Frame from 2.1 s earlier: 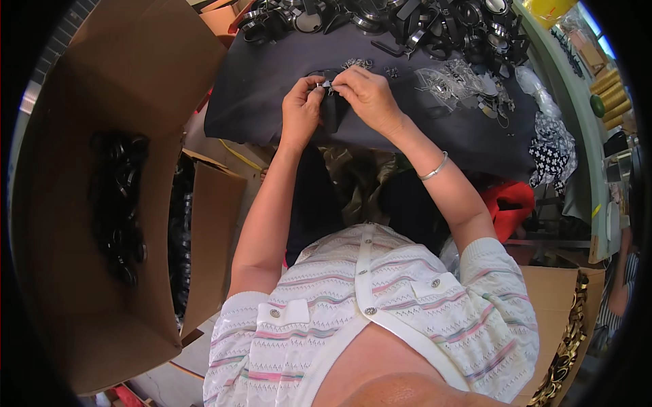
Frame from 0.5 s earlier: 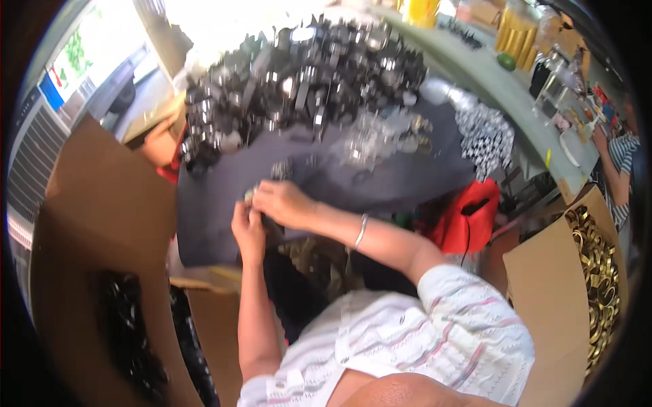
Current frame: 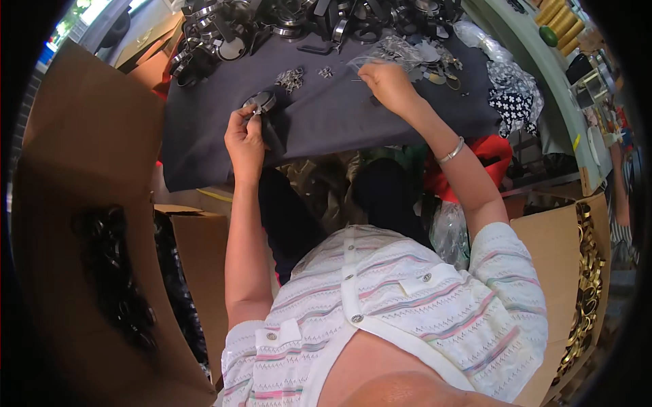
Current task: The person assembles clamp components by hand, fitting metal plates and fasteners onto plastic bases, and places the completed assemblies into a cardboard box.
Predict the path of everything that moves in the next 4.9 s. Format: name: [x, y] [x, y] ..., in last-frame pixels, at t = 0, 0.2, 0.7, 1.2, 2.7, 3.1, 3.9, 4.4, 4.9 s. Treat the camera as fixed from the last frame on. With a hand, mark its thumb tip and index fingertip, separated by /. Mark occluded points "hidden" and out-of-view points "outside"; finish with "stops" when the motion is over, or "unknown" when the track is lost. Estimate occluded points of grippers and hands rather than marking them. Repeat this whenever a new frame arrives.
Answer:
black ring-and-handle assembly with metal lid: [263, 104] [265, 104] [262, 105] [262, 105] [275, 105] [266, 91] [266, 103] [267, 113] [235, 121]
thin metal hinge pin: hidden [347, 71] [300, 90] [265, 107] hidden hidden hidden hidden hidden
left hand: [256, 115]/[257, 107] [257, 117]/[258, 110] [255, 117]/[256, 108] [256, 114]/[257, 108] [267, 113]/[268, 103] [264, 103]/[259, 103] [255, 111]/[255, 113] [254, 121]/[253, 124] [236, 118]/[235, 121]
right hand: [365, 76]/[363, 74] [355, 81]/[355, 79] [309, 91]/[303, 86] [270, 105]/[267, 105] [284, 105]/[279, 93] [281, 95]/[275, 85] [360, 72]/[359, 66] [376, 104]/[370, 93] [245, 117]/[240, 110]

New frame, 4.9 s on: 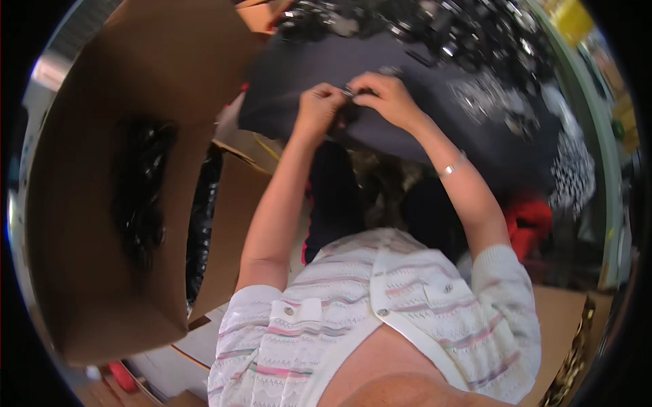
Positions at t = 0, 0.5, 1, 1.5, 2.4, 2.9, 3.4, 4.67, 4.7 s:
black ring-and-handle assembly with metal lid: [346, 97] [379, 103] [365, 102] [378, 92] hidden hidden hidden hidden hidden
black plastic ring base with handle: hidden hidden hidden hidden hidden hidden [151, 243] [327, 130] [329, 127]
left hand: [347, 95]/[346, 97] [376, 116]/[365, 107] [369, 110]/[357, 105] [363, 98]/[360, 94] [376, 79]/[375, 67] [149, 223]/[142, 224] [157, 241]/[154, 238] [322, 133]/[307, 138] [322, 132]/[307, 139]
right hand: [358, 98]/[356, 90] [386, 108]/[385, 100] [367, 102]/[367, 96] [459, 130]/[467, 131] [468, 129]/[471, 123] [474, 120]/[475, 106] [482, 121]/[485, 111] [383, 143]/[374, 142] [384, 147]/[374, 147]

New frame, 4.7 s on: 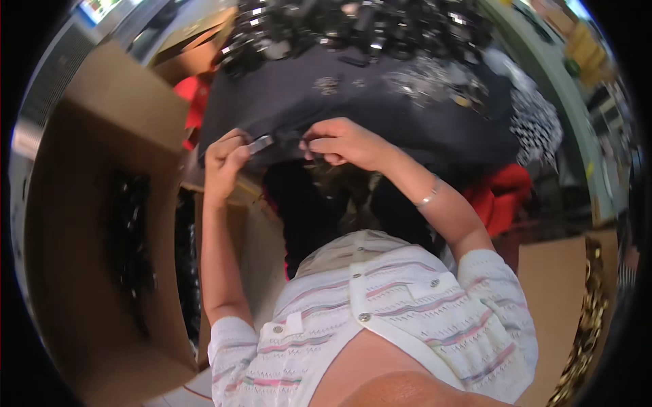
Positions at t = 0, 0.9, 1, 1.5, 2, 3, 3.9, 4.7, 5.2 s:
black plastic ring base with handle: [257, 144] [309, 100] [307, 103] [314, 119] [316, 99] [310, 105] stops
round metal lid plate: hidden hidden hidden hidden hidden [476, 84] [426, 64] [315, 103] [310, 99]
left hand: [251, 150]/[242, 161] [192, 100]/outside unknown
right hand: [312, 146]/[305, 149] [320, 130]/[327, 123] [320, 132]/[327, 124] [325, 144]/[329, 138] [328, 134]/[334, 131] [480, 86]/[479, 85] [429, 65]/[428, 63] [324, 106]/[321, 100] [324, 109]/[321, 104]

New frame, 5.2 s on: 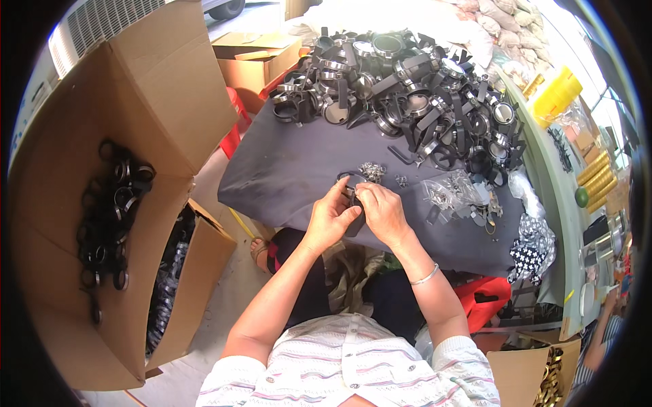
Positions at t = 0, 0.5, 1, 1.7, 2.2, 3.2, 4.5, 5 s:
thin metal hinge pin: hidden hidden hidden hidden hidden hidden [423, 186] [365, 194]
small metal spring: hidden hidden hidden [382, 190] [372, 192] [349, 192] hidden hidden
left hand: [359, 210]/[347, 179] [349, 201]/[351, 188] [345, 193]/[348, 186] [344, 192]/[348, 186] [346, 191]/[349, 186] [345, 196]/[346, 185] [345, 193]/[347, 185] [340, 193]/[343, 186]
right hand: [362, 198]/[363, 193] [356, 199]/[359, 195] [397, 172]/[393, 167] [386, 189]/[387, 187] [384, 203]/[381, 199] [355, 195]/[359, 194] [426, 199]/[429, 197] [372, 191]/[371, 191]

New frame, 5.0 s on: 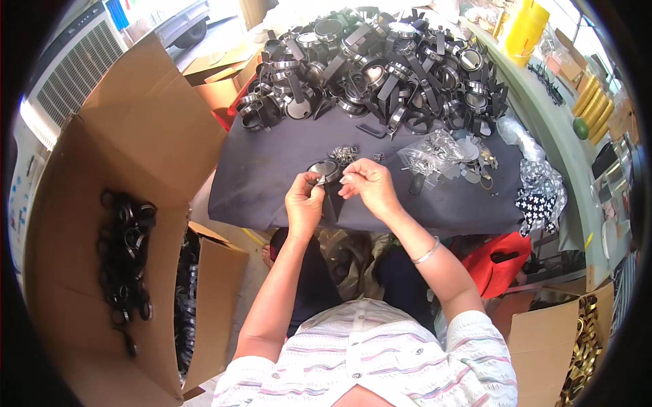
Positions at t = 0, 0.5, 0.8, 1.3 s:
thin metal hinge pin: [341, 179] [330, 179] stops
right hand: [347, 175]/[346, 175] [335, 175]/[334, 177] [335, 181]/[337, 183] [334, 182]/[338, 183]

